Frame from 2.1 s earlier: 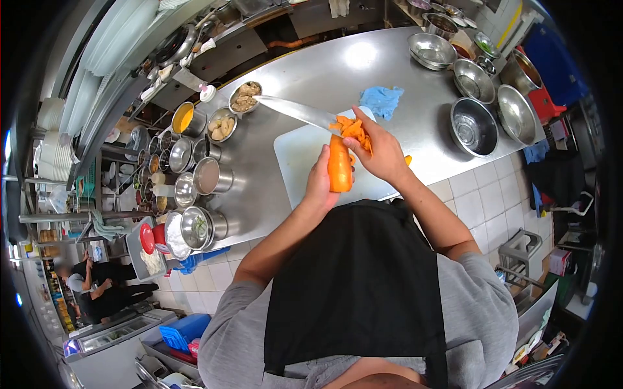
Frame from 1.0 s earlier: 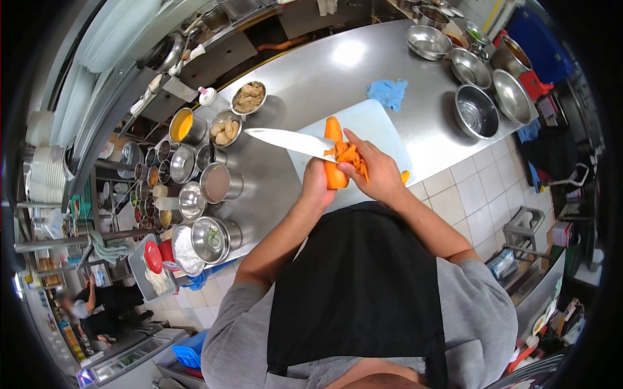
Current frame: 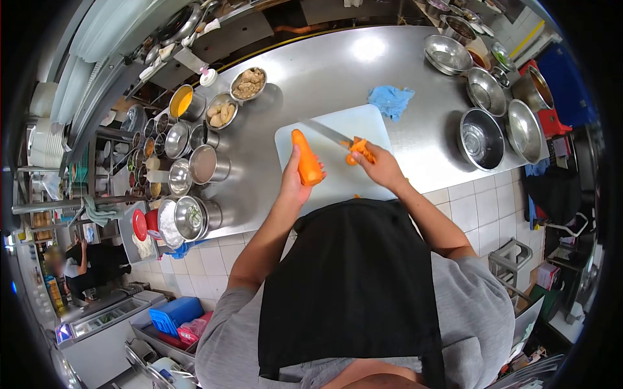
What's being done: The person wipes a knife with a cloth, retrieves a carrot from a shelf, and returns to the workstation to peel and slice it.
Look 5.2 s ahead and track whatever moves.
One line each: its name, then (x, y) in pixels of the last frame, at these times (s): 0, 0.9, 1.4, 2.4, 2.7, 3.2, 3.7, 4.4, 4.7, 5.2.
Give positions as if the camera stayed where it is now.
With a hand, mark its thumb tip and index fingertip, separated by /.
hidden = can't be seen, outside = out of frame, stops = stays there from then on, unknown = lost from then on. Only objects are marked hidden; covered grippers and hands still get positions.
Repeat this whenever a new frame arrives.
large carrot: (307, 159) (304, 166) (298, 165) (265, 161) (289, 149) (297, 133) (304, 132) (306, 135) (317, 138) (314, 131)
chef's knife with orange handle: (344, 141) (316, 162) (316, 165) (291, 158) (312, 150) (332, 159) (325, 170) stops
bunch of carrot peels: (358, 150) (340, 159) (340, 156) (348, 159) stops
left hand: (292, 146)/(309, 150) (305, 158)/(302, 157) (299, 157)/(297, 156) (263, 154)/(265, 152) (288, 143)/(293, 135) (277, 125)/(299, 123) (284, 122)/(306, 126) (287, 124)/(307, 128) (298, 126)/(320, 131) (295, 121)/(316, 125)
right hand: (353, 154)/(358, 145) (326, 165)/(331, 145) (346, 154)/(351, 140) (359, 151)/(357, 140) (337, 170)/(330, 141) (348, 180)/(349, 150) (347, 187)/(350, 156) stops

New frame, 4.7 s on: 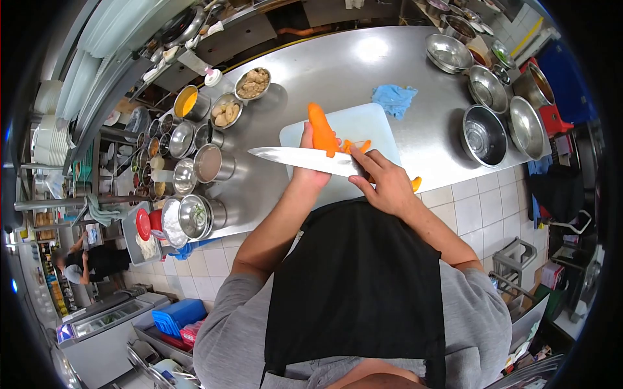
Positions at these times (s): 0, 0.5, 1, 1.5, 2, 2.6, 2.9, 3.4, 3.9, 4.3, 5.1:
large carrot: (322, 133) (320, 127) (338, 130) (338, 132) (342, 139) (349, 161) (333, 135) (341, 142) (346, 153) (351, 161) (312, 129)
chef's knife with orange handle: (331, 162) (335, 164) (328, 158) (325, 158) (330, 151) (336, 128) (334, 151) (342, 146) (337, 137) (337, 128) (336, 169)
left hand: (303, 122)/(325, 127) (300, 116)/(321, 122) (319, 125)/(341, 127) (322, 128)/(343, 128) (324, 133)/(344, 132) (335, 142)/(352, 143) (312, 128)/(333, 128) (323, 134)/(340, 135) (332, 140)/(348, 137) (334, 143)/(351, 137) (294, 118)/(315, 121)
right hand: (354, 180)/(355, 149) (358, 181)/(359, 149) (347, 176)/(352, 139) (344, 175)/(351, 135) (350, 168)/(359, 130) (353, 149)/(363, 116) (356, 168)/(361, 134) (359, 167)/(369, 133) (355, 158)/(363, 125) (353, 150)/(363, 117) (357, 186)/(361, 152)

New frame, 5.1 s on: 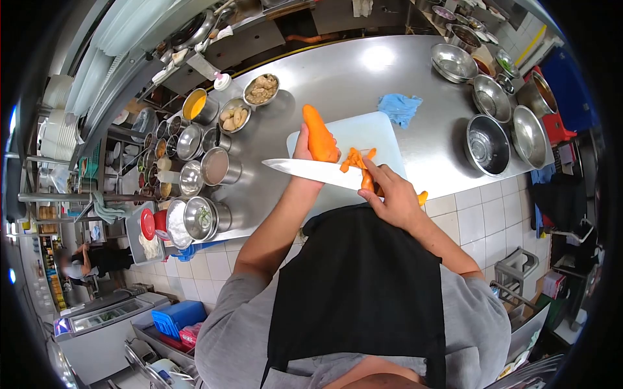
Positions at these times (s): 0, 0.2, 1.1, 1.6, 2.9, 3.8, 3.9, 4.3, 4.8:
large carrot: (319, 136) (322, 135) (345, 136) (351, 139) (350, 158) (320, 139) (318, 136) (323, 137) (334, 136)
chef's knife with orange handle: (342, 175) (343, 173) (339, 167) (342, 167) (339, 146) (341, 163) (343, 173) (347, 173) (339, 169)
left hand: (302, 125)/(323, 129) (304, 123)/(325, 127) (329, 128)/(348, 131) (334, 132)/(353, 135) (336, 148)/(352, 141) (304, 132)/(323, 131) (301, 124)/(321, 127) (305, 123)/(326, 127) (318, 125)/(337, 130)
right hand: (362, 193)/(367, 159) (363, 193)/(370, 159) (358, 184)/(366, 144) (359, 185)/(368, 147) (356, 165)/(365, 132) (362, 180)/(366, 147) (363, 191)/(368, 156) (366, 191)/(372, 157) (357, 187)/(364, 150)

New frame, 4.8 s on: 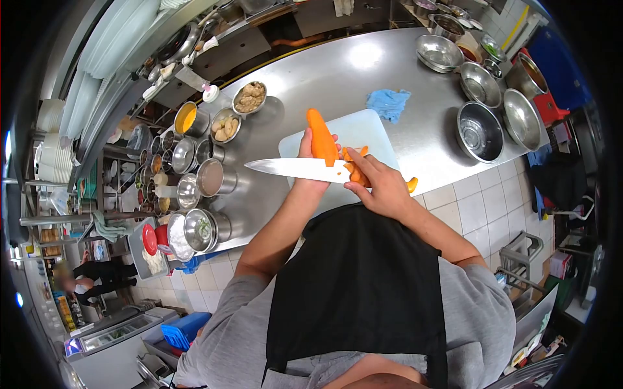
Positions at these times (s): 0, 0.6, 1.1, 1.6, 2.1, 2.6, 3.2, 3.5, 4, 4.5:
large carrot: (322, 138) (326, 135) (338, 144) (339, 148) (346, 169) (316, 145) (332, 152) (314, 137) (334, 144) (337, 151)
chef's knife with orange handle: (329, 170) (330, 171) (328, 163) (331, 154) (330, 136) (331, 153) (338, 141) (336, 173) (334, 163) (333, 150)
left hand: (306, 128)/(325, 132) (310, 129)/(328, 128) (323, 137)/(340, 136) (325, 141)/(341, 140) (333, 154)/(347, 147) (299, 137)/(317, 135) (318, 140)/(336, 136) (298, 132)/(318, 130) (317, 136)/(334, 133) (323, 144)/(339, 138)
right hand: (348, 186)/(352, 149) (350, 186)/(355, 149) (348, 180)/(353, 143) (352, 174)/(357, 139) (346, 153)/(351, 123) (352, 169)/(354, 141) (356, 161)/(362, 134) (357, 191)/(361, 157) (355, 181)/(358, 147) (354, 170)/(359, 138)

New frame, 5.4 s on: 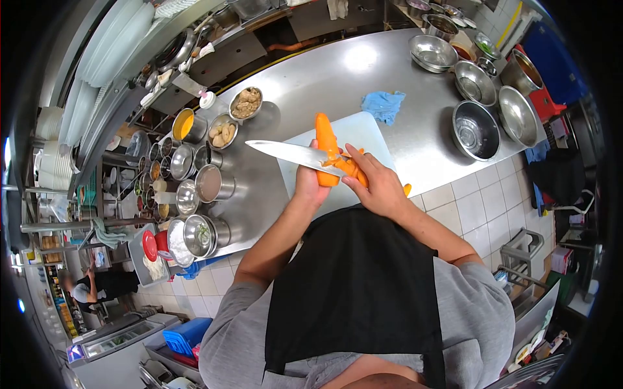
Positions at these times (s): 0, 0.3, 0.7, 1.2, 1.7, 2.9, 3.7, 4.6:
large carrot: (326, 149) (336, 158) (330, 155) (345, 172) (324, 150) (337, 177) (327, 182) (331, 193)
chef's knife with orange handle: (325, 161) (324, 150) (326, 154) (339, 123) (328, 160) (335, 131) (334, 139) (339, 148)
left hand: (311, 142)/(328, 136) (321, 151)/(336, 145) (315, 147)/(330, 140) (333, 156)/(350, 157) (310, 142)/(325, 138) (325, 161)/(344, 165) (317, 162)/(342, 167) (325, 175)/(353, 181)
right hand: (347, 180)/(350, 145) (344, 169)/(350, 135) (346, 173)/(352, 140) (351, 149)/(354, 124) (351, 178)/(350, 149) (352, 153)/(350, 130) (351, 155)/(344, 140) (350, 156)/(340, 157)

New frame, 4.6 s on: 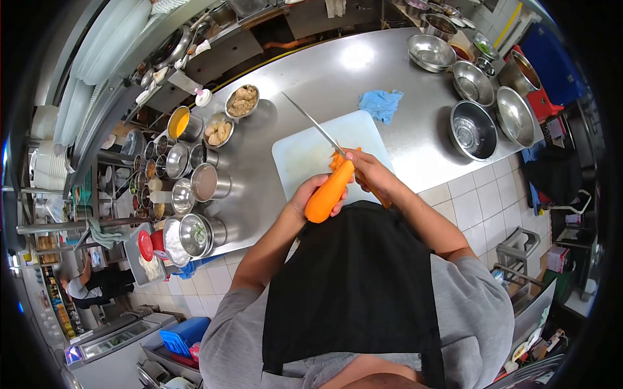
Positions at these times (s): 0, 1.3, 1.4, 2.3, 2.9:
large carrot: (329, 193) (308, 177) (305, 182) hidden hidden
chef's knife with orange handle: (337, 147) (343, 153) (347, 155) (324, 161) (313, 162)
left hand: (324, 174)/(351, 180) (315, 186)/(307, 170) (312, 189)/(304, 176) (320, 154)/(326, 158) (308, 157)/(313, 160)
right hand: (348, 155)/(337, 156) (361, 171)/(365, 155) (361, 174)/(368, 154) (343, 173)/(343, 148) (324, 170)/(322, 152)

